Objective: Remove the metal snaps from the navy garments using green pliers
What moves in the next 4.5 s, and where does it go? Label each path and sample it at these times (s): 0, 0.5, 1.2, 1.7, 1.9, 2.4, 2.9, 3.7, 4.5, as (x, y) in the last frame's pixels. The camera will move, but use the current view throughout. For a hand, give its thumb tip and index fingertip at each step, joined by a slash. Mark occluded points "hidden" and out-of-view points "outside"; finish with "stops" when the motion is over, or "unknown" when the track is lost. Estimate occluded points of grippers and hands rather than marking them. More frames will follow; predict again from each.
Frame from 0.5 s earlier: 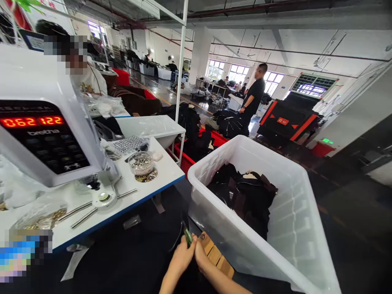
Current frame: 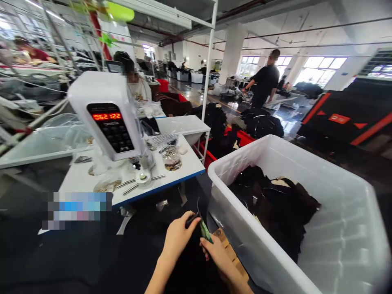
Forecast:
green-handled pliers: (205, 231) (210, 243) (222, 198) (220, 198) (219, 197) (221, 208) (225, 200) (220, 211) (218, 216)
navy garment: (156, 249) (161, 250) (175, 240) (179, 236) (180, 232) (173, 230) (174, 226) (170, 236) (167, 237)
left hand: (197, 219)/(195, 218) (190, 208)/(193, 212) (203, 208)/(207, 205) (203, 203)/(207, 201) (201, 202)/(205, 201) (203, 202)/(200, 215) (202, 203)/(199, 216) (199, 197)/(198, 207) (205, 201)/(208, 207)
right hand: (198, 241)/(200, 247) (208, 263)/(202, 254) (204, 209)/(207, 200) (209, 200)/(206, 201) (208, 199)/(205, 199) (207, 209)/(206, 205) (214, 205)/(211, 202) (231, 222)/(224, 201) (225, 224)/(222, 212)

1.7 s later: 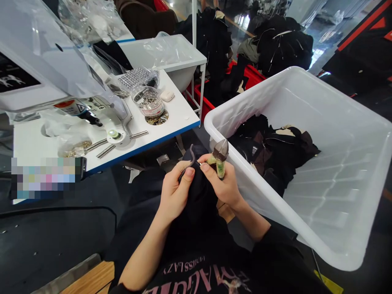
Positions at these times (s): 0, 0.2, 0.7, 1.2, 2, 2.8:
green-handled pliers: (219, 161) (218, 159) (221, 172) (227, 161) (219, 172) (216, 176)
navy garment: (165, 204) (167, 199) (159, 196) (161, 191) (158, 201) (154, 201)
left hand: (193, 168)/(200, 164) (191, 168)/(197, 164) (194, 166)/(192, 181) (192, 166)/(191, 182) (188, 160)/(189, 170) (198, 163)/(203, 168)
right hand: (202, 164)/(198, 164) (201, 163)/(197, 163) (200, 174)/(199, 169) (210, 168)/(206, 163) (232, 184)/(224, 161) (225, 184)/(221, 172)

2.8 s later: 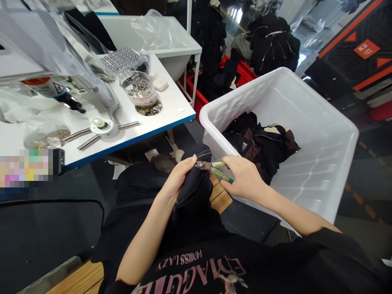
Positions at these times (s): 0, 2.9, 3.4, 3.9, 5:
green-handled pliers: (215, 169) (203, 188) (200, 188) (203, 194) (207, 165)
navy garment: (153, 196) (140, 210) (140, 210) (140, 210) (145, 198)
left hand: (200, 156)/(203, 161) (211, 189)/(210, 191) (205, 188)/(205, 195) (209, 197)/(207, 196) (189, 184)/(194, 180)
right hand: (224, 177)/(221, 165) (203, 188)/(202, 189) (206, 190)/(203, 189) (205, 189)/(200, 195) (192, 176)/(196, 170)

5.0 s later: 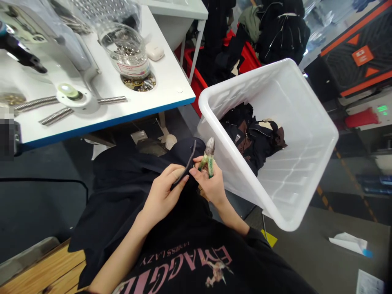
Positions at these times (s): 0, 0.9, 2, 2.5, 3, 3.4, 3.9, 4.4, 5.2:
green-handled pliers: (208, 158) (208, 164) (210, 167) (209, 167) (208, 168) (203, 159) (192, 158) (192, 164) (191, 167)
navy garment: (135, 188) (131, 186) (129, 194) (121, 188) (130, 187) (126, 188) (121, 194) (117, 201) (114, 201)
left hand: (187, 178)/(193, 173) (193, 165)/(191, 172) (196, 165)/(195, 173) (202, 179)/(197, 168) (198, 181)/(194, 181) (148, 154)/(147, 148) (156, 165)/(153, 161) (160, 172)/(157, 165) (160, 177)/(162, 170)
right hand: (191, 170)/(195, 162) (193, 170)/(195, 165) (198, 173)/(200, 165) unknown

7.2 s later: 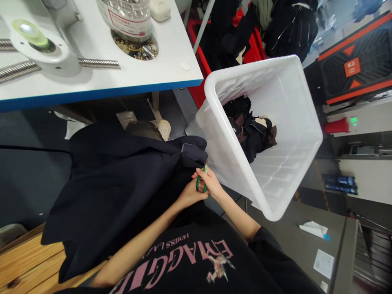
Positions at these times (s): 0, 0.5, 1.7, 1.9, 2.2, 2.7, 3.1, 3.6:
green-handled pliers: (203, 176) (200, 169) (196, 164) (196, 163) (194, 163) (197, 166) (204, 164) (210, 153)
navy garment: (122, 184) (122, 184) (122, 184) (122, 184) (122, 184) (122, 184) (122, 171) (126, 176)
left hand: (209, 195)/(206, 185) (204, 186)/(201, 178) unknown
right hand: (197, 168)/(196, 175) (191, 167)/(195, 171) (189, 160)/(188, 163) (189, 160)/(189, 163) (187, 159)/(186, 162) (195, 172)/(192, 170) (203, 173)/(199, 168) (200, 155)/(200, 150)

